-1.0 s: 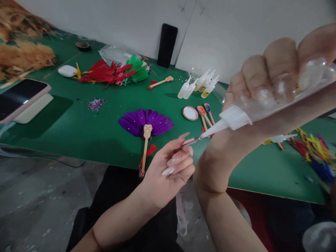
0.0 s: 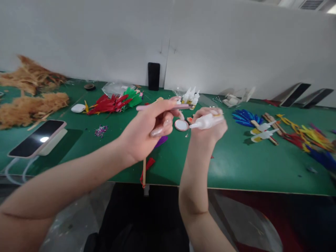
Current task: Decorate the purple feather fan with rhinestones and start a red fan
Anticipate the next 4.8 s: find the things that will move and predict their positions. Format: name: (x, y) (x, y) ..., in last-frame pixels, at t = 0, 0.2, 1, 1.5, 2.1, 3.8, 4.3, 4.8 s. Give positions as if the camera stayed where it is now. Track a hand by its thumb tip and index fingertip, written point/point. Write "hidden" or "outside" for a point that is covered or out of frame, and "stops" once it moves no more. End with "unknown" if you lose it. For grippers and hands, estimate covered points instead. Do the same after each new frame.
clear glue bottle with white nozzle: (207, 122) (202, 127) (221, 136) (215, 135) (217, 137) (212, 140) (209, 155) (204, 155)
pink rhinestone picker pen: (164, 107) (164, 102) (162, 153) (162, 156) (164, 158) (161, 158) (126, 113) (116, 82)
left hand: (176, 99)/(177, 111) (177, 100)/(174, 110) (162, 148)/(165, 159) (164, 152)/(163, 162) (166, 154)/(165, 165) (160, 152)/(160, 164) (127, 108)/(128, 117) (111, 96)/(113, 100)
right hand: (219, 112)/(220, 114) (218, 118)/(211, 121) (258, 113)/(237, 127) (250, 107)/(226, 126) (245, 111)/(226, 128) (250, 120)/(226, 133) (211, 146)/(209, 144) (208, 148)/(201, 153)

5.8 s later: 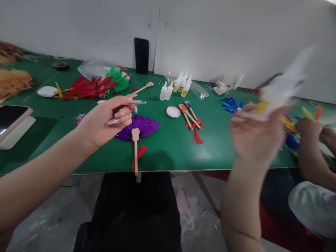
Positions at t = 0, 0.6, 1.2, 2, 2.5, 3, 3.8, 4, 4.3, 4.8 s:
clear glue bottle with white nozzle: hidden (212, 143) (224, 143) stops
pink rhinestone picker pen: (122, 103) (119, 111) (138, 116) (148, 119) hidden hidden hidden hidden hidden hidden
left hand: (131, 101)/(132, 108) (129, 108)/(127, 115) (152, 121)/(143, 127) (153, 126)/(147, 128) stops

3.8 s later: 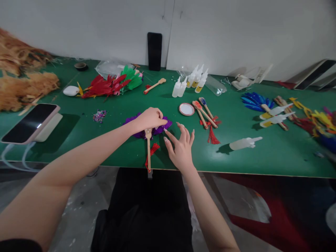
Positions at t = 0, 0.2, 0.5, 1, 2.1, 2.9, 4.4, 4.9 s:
pink rhinestone picker pen: hidden hidden hidden hidden (133, 92) (154, 132) stops
left hand: (166, 122)/(158, 125) (166, 121)/(157, 124) (165, 120)/(156, 124) (166, 122)/(159, 125) (140, 86)/(149, 81) (154, 127)/(162, 128) stops
right hand: (166, 139)/(165, 132) (166, 139)/(165, 133) (166, 139)/(164, 131) (166, 139)/(164, 132) (175, 133)/(165, 130) stops

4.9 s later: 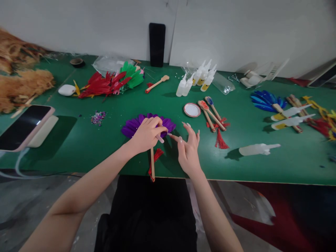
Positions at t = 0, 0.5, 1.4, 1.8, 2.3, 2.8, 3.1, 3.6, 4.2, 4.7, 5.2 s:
left hand: (158, 132)/(166, 131) (158, 128)/(165, 128) (156, 136)/(168, 128) (155, 137)/(166, 130) (155, 136)/(166, 130) (156, 136)/(167, 131) (156, 137)/(166, 131) (154, 137)/(165, 132) (154, 136)/(164, 132) (154, 136)/(164, 132) (152, 134)/(162, 130)

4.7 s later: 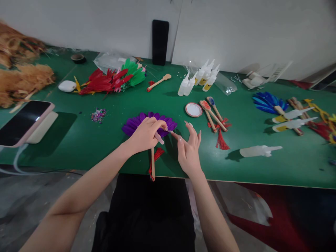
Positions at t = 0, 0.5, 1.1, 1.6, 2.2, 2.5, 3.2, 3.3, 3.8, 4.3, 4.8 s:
pink rhinestone picker pen: (159, 138) (157, 135) (158, 138) (158, 136) (134, 118) (121, 114) stops
left hand: (155, 135)/(165, 131) (153, 133)/(163, 129) (154, 135)/(166, 130) (152, 134)/(164, 129) (139, 110)/(139, 101) (128, 102)/(125, 97) (130, 104)/(127, 97) stops
right hand: (179, 140)/(171, 133) (180, 139)/(171, 132) (179, 139)/(171, 133) (177, 140)/(171, 134) (205, 145)/(194, 134) (189, 164)/(184, 148) (191, 159)/(187, 144) (182, 160)/(179, 145) (184, 160)/(182, 145) (193, 158)/(191, 144) (187, 167)/(181, 153)

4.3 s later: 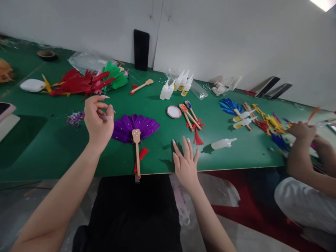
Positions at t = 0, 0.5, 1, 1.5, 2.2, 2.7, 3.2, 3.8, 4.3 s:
right hand: (175, 154)/(173, 142) (170, 163)/(165, 151) (170, 164)/(166, 151) (171, 161)/(167, 148) (172, 163)/(171, 149) (173, 164)/(172, 150) (171, 165)/(171, 151) (172, 155)/(170, 143) (172, 155)/(171, 144)

